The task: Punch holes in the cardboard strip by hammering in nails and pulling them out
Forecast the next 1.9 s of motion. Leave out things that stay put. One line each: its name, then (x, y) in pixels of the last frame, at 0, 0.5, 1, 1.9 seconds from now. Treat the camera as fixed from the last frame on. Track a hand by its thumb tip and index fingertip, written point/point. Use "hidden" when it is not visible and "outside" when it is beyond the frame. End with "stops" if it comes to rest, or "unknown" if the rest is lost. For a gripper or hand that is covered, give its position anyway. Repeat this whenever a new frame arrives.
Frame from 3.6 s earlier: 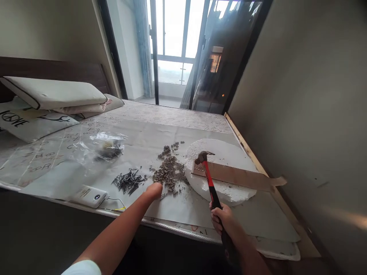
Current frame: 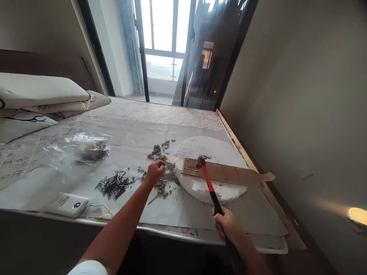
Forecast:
red and black claw hammer: (213, 195) (211, 194) (223, 189) (225, 187)
thin metal nail: (153, 200) (173, 184) (194, 167) (200, 165)
left hand: (162, 169)/(165, 168) (154, 199)/(153, 199) (196, 167)/(194, 171) (201, 164)/(199, 170)
right hand: (213, 217)/(213, 215) (211, 212)/(210, 209) (222, 208)/(221, 205) (225, 209)/(224, 206)

